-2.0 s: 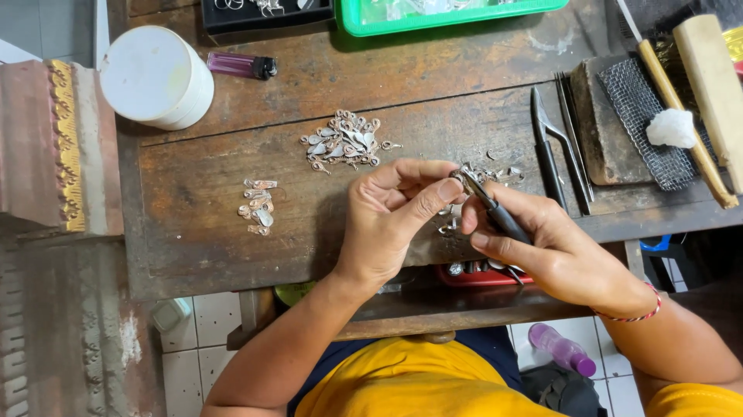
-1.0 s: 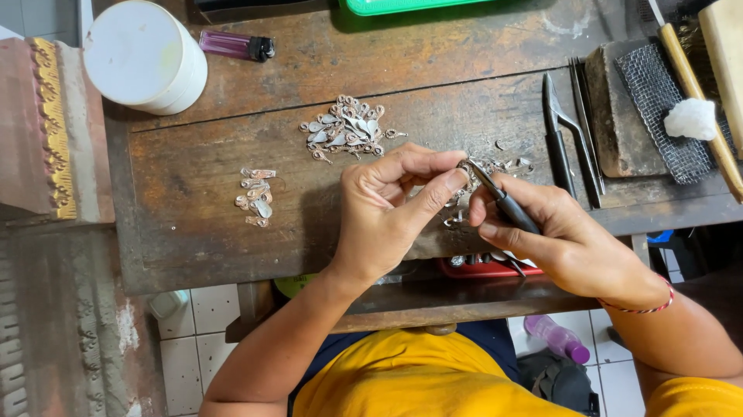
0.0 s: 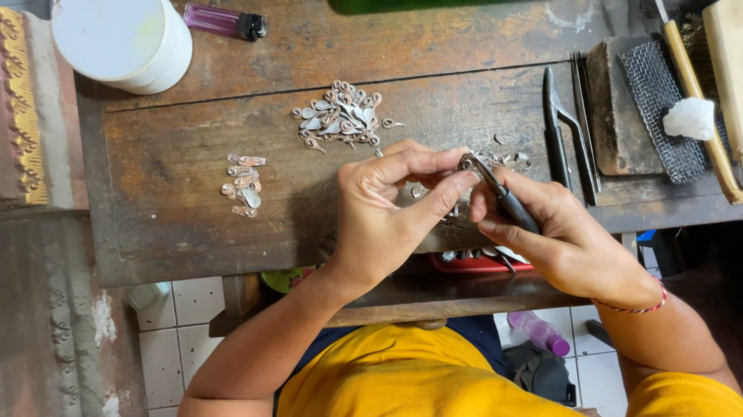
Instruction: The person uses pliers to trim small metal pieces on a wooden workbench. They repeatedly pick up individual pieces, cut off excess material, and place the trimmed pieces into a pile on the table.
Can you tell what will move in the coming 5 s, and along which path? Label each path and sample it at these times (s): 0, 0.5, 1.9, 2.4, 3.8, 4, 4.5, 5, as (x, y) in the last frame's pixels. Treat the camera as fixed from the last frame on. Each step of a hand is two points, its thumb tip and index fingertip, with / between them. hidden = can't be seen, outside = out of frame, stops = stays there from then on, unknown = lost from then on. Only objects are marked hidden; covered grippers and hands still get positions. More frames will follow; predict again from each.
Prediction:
black-handled cutting pliers: (507, 199) (506, 197) (510, 198) (511, 198) (513, 203) (516, 203) (534, 204) (529, 206)
small silver metal piece: (467, 162) (469, 162) (478, 155) (480, 156) (477, 153) (476, 152) (480, 158) (474, 164)
left hand: (470, 181)/(464, 157) (469, 180)/(466, 155) (474, 173)/(475, 160) (470, 173)/(475, 161) (463, 179)/(482, 169) (461, 178)/(482, 168) (484, 191)/(478, 152) (494, 200)/(488, 161)
right hand: (480, 221)/(483, 226) (479, 221)/(475, 219) (484, 224)/(482, 224) (483, 221)/(478, 224) (489, 229)/(483, 232) (491, 228)/(486, 236) (504, 224)/(502, 229) (505, 228)/(500, 233)

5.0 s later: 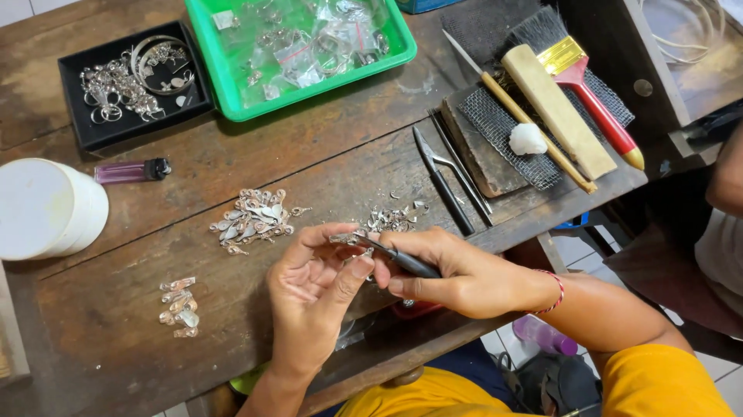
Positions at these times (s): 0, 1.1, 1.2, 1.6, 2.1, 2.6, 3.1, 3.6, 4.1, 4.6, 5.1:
black-handled cutting pliers: (402, 258) (393, 258) (393, 258) (399, 257) (398, 258) (402, 258) (402, 255) (399, 258) (401, 257) (431, 228) (434, 235)
small silver metal piece: (345, 239) (336, 237) (337, 237) (341, 235) (340, 235) (343, 235) (340, 232) (344, 233) (344, 233) (366, 240) (384, 254)
left hand: (370, 263)/(357, 231) (339, 250)/(333, 238) (341, 252)/(335, 235) (346, 249)/(338, 238) (345, 249)/(339, 235) (348, 251)/(340, 239) (346, 250)/(341, 233) (348, 252)/(342, 232) (347, 252)/(343, 230) (364, 251)/(360, 227) (377, 264)/(378, 244)
right hand: (385, 285)/(388, 288) (376, 285)/(365, 277) (376, 286)/(366, 280) (384, 285)/(386, 288) (382, 283)/(381, 285) (389, 285)/(390, 290) (390, 283)/(388, 288) (385, 286)/(388, 292) (386, 284)/(387, 291) (387, 266)/(406, 241) (392, 264)/(406, 253)

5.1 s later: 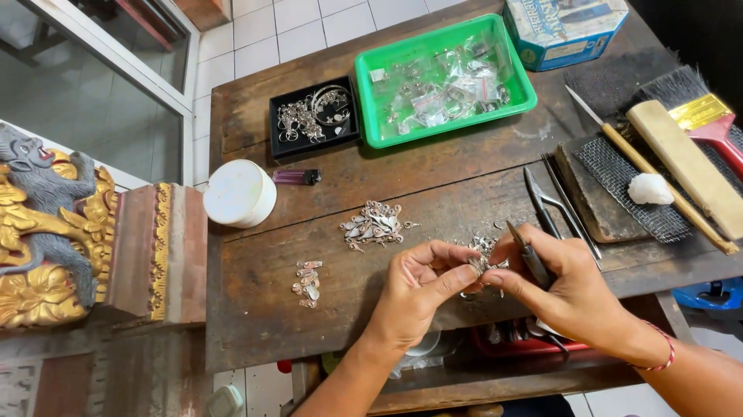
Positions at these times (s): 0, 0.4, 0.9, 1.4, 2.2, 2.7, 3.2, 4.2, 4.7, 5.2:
black-handled cutting pliers: (531, 257) (521, 243) (548, 263) (496, 275) (480, 274) stops
small silver metal piece: (481, 266) (476, 270) (430, 240) (406, 217) (431, 237) (443, 244) (444, 244) (447, 245) (444, 242) (447, 247)
left hand: (474, 273)/(476, 258) (478, 278)/(479, 261) (440, 254)/(434, 243) (411, 231)/(399, 211) (435, 255)/(423, 230) (442, 258)/(436, 233) (446, 259)/(438, 234) (451, 263)/(439, 239) (447, 261)/(437, 236) (452, 264)/(429, 227)
right hand: (487, 275)/(501, 270) (489, 261)/(498, 272) (505, 269)/(500, 262) (470, 282)/(464, 284) (465, 295)/(454, 290) (471, 296)/(459, 291) (469, 292)/(472, 299) (466, 296)/(460, 297) (464, 296)/(456, 295) (468, 296)/(463, 293)

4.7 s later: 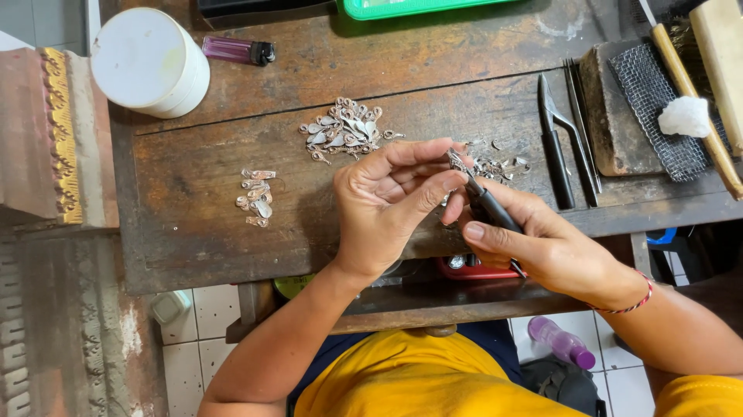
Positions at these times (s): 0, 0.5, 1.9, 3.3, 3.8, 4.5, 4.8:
black-handled cutting pliers: (488, 203) (489, 203) (494, 196) (540, 182) (528, 173) (501, 184) (497, 185)
small silver metal piece: (455, 160) (462, 167) (466, 166) (440, 151) (440, 155) (452, 161) (451, 163)
left hand: (456, 185)/(446, 151) (464, 189)/(440, 137) (471, 189)/(435, 142) (441, 165)/(440, 138) (448, 173)/(435, 139) (449, 172)/(451, 159) (448, 173)/(453, 163)
right hand: (466, 229)/(453, 226) (469, 229)/(462, 224) (475, 221)/(473, 227) (505, 205)/(500, 197) (493, 199)/(506, 187) (499, 178)/(479, 150) (498, 185)/(477, 155)

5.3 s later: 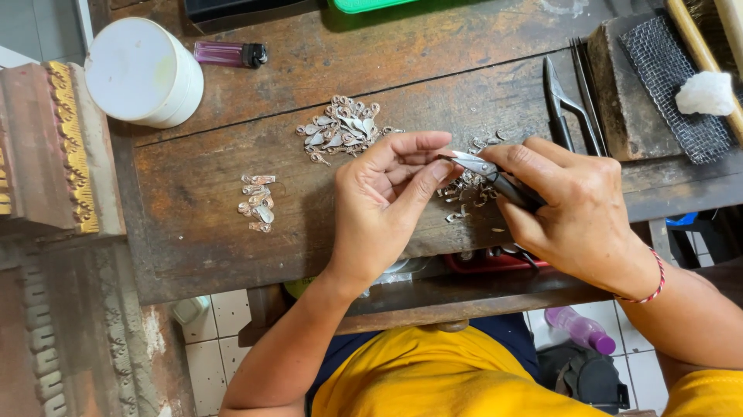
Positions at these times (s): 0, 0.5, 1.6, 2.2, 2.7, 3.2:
black-handled cutting pliers: (503, 181) (502, 181) (503, 200) stops
right hand: (506, 182)/(483, 155) (510, 190)/(482, 163) (481, 228)/(473, 228) (475, 232)/(468, 230) (475, 229)/(473, 231) (475, 225)/(477, 233)

